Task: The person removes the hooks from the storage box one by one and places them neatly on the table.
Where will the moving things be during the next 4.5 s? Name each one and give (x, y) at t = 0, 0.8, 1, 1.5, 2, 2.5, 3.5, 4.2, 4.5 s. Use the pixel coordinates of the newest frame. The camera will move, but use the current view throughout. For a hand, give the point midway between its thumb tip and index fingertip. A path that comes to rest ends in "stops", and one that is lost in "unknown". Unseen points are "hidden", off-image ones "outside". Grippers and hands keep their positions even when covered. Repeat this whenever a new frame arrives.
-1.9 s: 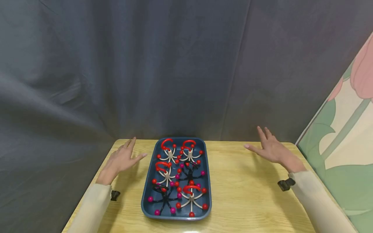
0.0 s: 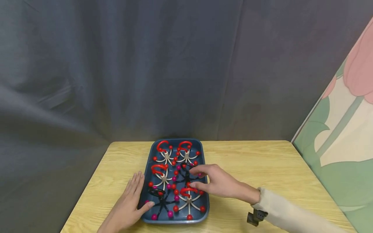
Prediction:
white and red multi-prong hook: (189, 200) (189, 200) (189, 200) (189, 200) (189, 200) (188, 200) (195, 189) (220, 170) (227, 163)
left hand: (153, 187) (160, 196) unknown
right hand: (193, 179) (190, 189) (190, 190) (188, 194) (191, 193) (191, 194) (205, 177) (234, 158) (240, 151)

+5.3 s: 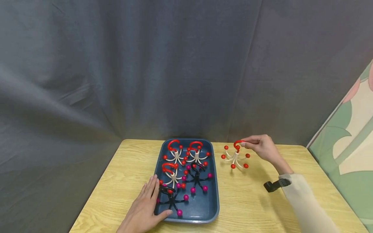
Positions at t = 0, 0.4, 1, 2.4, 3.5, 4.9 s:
black and magenta multi-prong hook: (172, 200) (172, 200) (172, 200) (172, 200) (173, 201) (184, 182)
right hand: (246, 144) (244, 143) (242, 142) (179, 176) (172, 190) (190, 170)

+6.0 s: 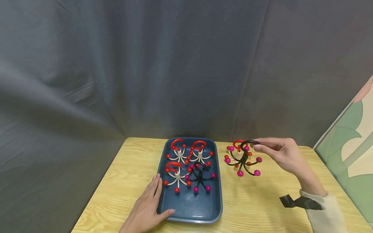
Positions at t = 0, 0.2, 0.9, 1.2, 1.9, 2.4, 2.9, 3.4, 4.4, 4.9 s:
black and magenta multi-prong hook: (244, 159) (253, 159) (265, 157) stops
right hand: (258, 147) (266, 148) (277, 144) (277, 143) (276, 145) (276, 144) (256, 139) (217, 153) (207, 168) (208, 166)

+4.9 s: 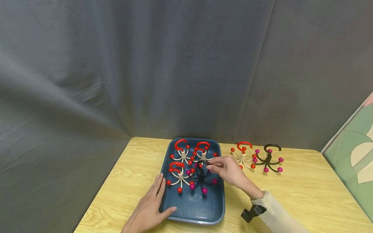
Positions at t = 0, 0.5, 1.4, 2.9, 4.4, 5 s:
black and magenta multi-prong hook: (201, 176) (207, 168) (237, 166) (244, 174) stops
right hand: (211, 167) (221, 157) (253, 155) (255, 162) (205, 160) (184, 164)

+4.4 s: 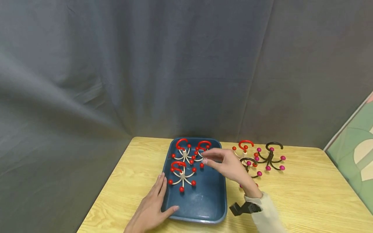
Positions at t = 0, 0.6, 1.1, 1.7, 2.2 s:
white and red multi-prong hook: (182, 175) (182, 175) (182, 176) (183, 174) (195, 170)
right hand: (206, 159) (185, 164) (183, 165) (186, 163) (200, 157)

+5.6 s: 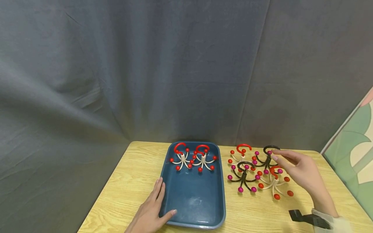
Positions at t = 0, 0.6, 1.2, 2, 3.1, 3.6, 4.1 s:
white and red multi-prong hook: (203, 158) (203, 158) (203, 158) (203, 157) (203, 153) (211, 155) (234, 172)
right hand: (276, 156) (223, 146) (209, 144) (209, 147) (211, 142) (221, 143) (247, 159)

